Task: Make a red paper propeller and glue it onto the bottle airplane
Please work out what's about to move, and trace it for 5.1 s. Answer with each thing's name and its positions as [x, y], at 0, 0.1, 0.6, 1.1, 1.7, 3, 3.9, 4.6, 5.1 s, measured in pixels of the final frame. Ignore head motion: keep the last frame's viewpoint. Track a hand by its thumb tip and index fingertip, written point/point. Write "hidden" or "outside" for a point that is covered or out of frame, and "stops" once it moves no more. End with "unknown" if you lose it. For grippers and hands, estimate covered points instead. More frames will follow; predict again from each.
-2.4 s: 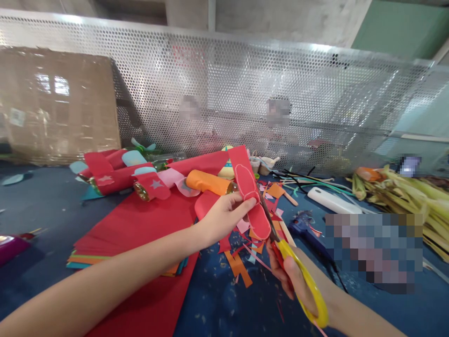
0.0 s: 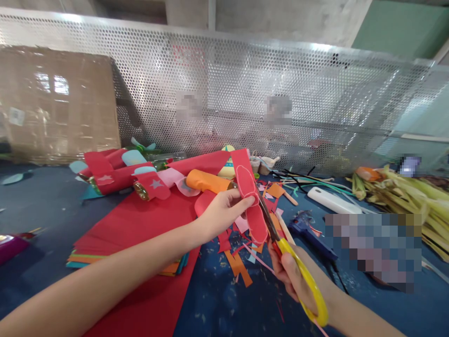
left hand: [258, 198]/[258, 206] [258, 198]/[257, 207] [256, 198]/[255, 206] [256, 199]/[255, 205] [253, 195]/[254, 202] [250, 189]/[248, 194] [260, 197]/[261, 205] [264, 203]/[262, 209] [268, 208]/[263, 212]
right hand: [277, 250]/[264, 262] [278, 250]/[264, 262] [276, 248]/[277, 267] [274, 249]/[266, 260] [276, 251]/[272, 264] [266, 255]/[260, 246] [287, 264]/[261, 251] [287, 264]/[272, 272] [290, 256]/[270, 268]

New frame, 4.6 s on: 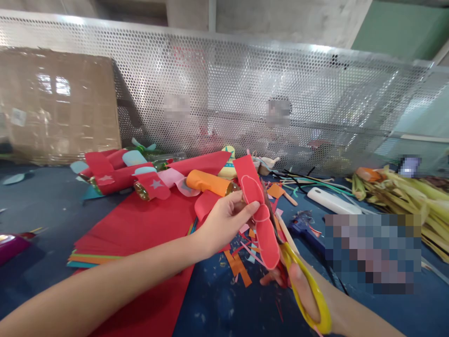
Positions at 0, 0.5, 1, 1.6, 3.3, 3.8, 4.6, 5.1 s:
left hand: [263, 203]/[261, 209] [267, 208]/[262, 212] [264, 208]/[261, 214] [264, 206]/[263, 213] [261, 203]/[260, 210] [254, 194]/[253, 201] [260, 201]/[257, 210] [261, 201]/[258, 210]
right hand: [286, 264]/[272, 272] [289, 256]/[269, 268] [286, 254]/[273, 271] [285, 257]/[274, 273] [281, 249]/[272, 267] [275, 252]/[267, 266] [281, 262]/[259, 260] [279, 260]/[263, 265]

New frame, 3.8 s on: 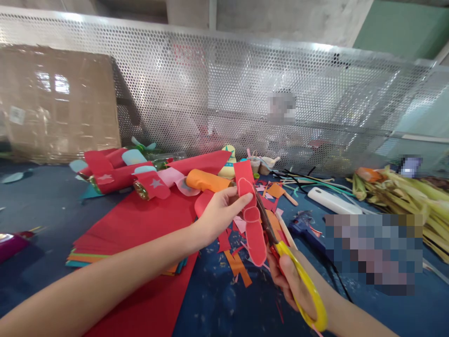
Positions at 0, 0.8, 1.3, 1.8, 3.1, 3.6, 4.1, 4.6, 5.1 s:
left hand: [254, 194]/[254, 201] [260, 201]/[257, 210] [261, 201]/[259, 210] [261, 201]/[259, 210] [261, 200]/[259, 210] [262, 200]/[259, 209] [260, 199]/[258, 207] [259, 198]/[256, 207] [254, 194]/[252, 206]
right hand: [276, 252]/[267, 267] [281, 263]/[259, 260] [280, 261]/[264, 266] [278, 253]/[274, 272] [279, 254]/[271, 268] stops

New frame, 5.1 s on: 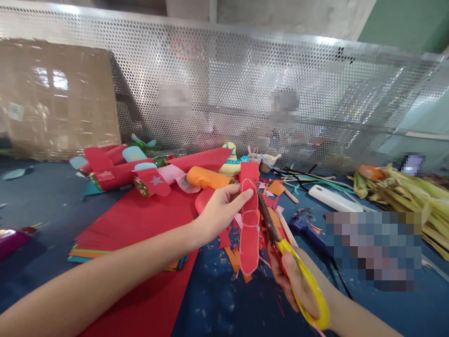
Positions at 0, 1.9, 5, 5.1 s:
left hand: [255, 191]/[252, 203] [263, 202]/[266, 208] [250, 186]/[250, 191] [242, 182]/[248, 191]
right hand: [278, 250]/[270, 267] [292, 256]/[269, 265] [280, 236]/[279, 261] [286, 233]/[280, 257]

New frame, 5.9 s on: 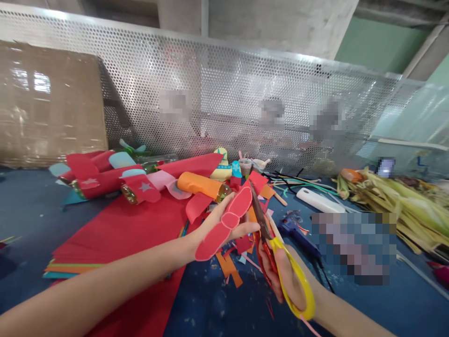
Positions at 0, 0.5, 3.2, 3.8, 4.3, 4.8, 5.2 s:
left hand: [260, 226]/[247, 214] [241, 196]/[246, 212] [245, 201]/[245, 220] [244, 195]/[242, 204] [249, 199]/[244, 215] [250, 201]/[243, 220] [249, 203]/[242, 214]
right hand: [274, 244]/[262, 267] [274, 262]/[269, 275] [276, 258]/[260, 262] [270, 252]/[265, 264] unknown

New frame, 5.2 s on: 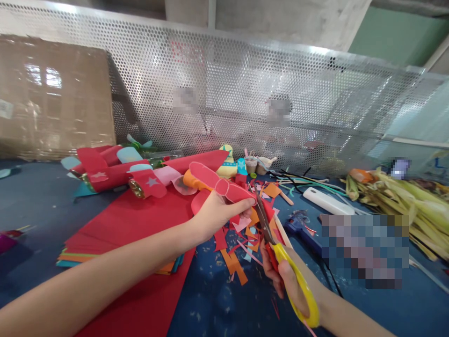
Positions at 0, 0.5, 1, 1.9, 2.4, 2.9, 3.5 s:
left hand: [256, 200]/[248, 211] [258, 202]/[250, 213] [259, 202]/[252, 214] [255, 199]/[245, 212] [255, 198]/[247, 207] [251, 195]/[245, 204] [250, 196]/[246, 202]
right hand: [279, 260]/[266, 267] [284, 269]/[257, 258] unknown

